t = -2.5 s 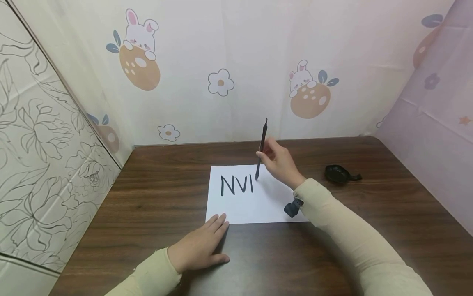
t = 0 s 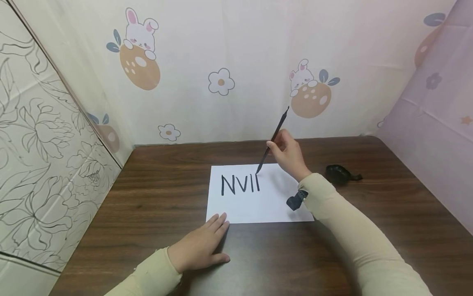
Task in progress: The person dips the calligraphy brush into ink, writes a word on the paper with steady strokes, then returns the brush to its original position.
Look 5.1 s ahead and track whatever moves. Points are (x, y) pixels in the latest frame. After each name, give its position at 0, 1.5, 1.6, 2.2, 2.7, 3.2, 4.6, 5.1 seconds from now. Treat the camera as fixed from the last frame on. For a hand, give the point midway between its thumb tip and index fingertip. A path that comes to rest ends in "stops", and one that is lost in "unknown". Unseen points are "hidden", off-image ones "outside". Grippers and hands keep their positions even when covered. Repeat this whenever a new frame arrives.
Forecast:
black calligraphy brush: (272, 141) (268, 150) (268, 151) (259, 157) (252, 158) (259, 152) (284, 145) (283, 149)
right hand: (277, 142) (274, 152) (272, 154) (263, 161) (256, 164) (263, 155) (289, 148) (288, 151)

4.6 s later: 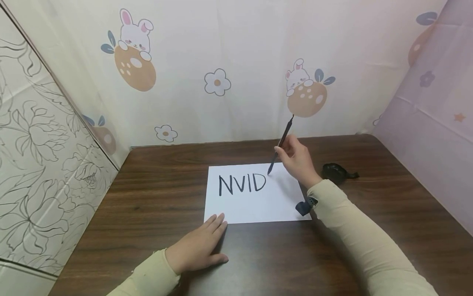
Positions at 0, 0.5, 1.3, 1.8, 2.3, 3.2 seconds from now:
black calligraphy brush: (281, 145) (280, 148) (279, 152) (283, 145) (289, 137) (286, 142)
right hand: (285, 147) (285, 151) (283, 155) (288, 148) (294, 139) (291, 145)

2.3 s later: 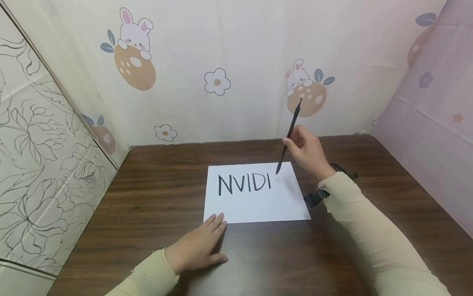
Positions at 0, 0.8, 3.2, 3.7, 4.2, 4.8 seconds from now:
black calligraphy brush: (289, 136) (285, 142) (294, 142) (294, 143) (296, 147) (299, 150)
right hand: (294, 139) (291, 145) (298, 144) (298, 145) (300, 149) (303, 153)

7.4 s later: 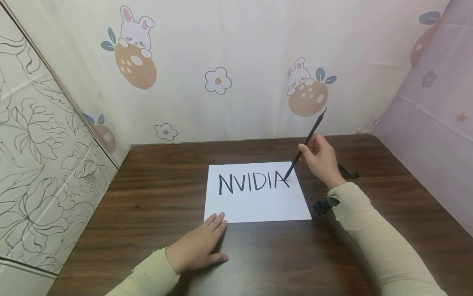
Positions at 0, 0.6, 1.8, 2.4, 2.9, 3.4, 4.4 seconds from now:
black calligraphy brush: (305, 145) (310, 140) (355, 109) (376, 111) (366, 126) (360, 136) (351, 148)
right hand: (310, 146) (316, 141) (359, 110) (381, 103) (373, 115) (368, 125) (360, 145)

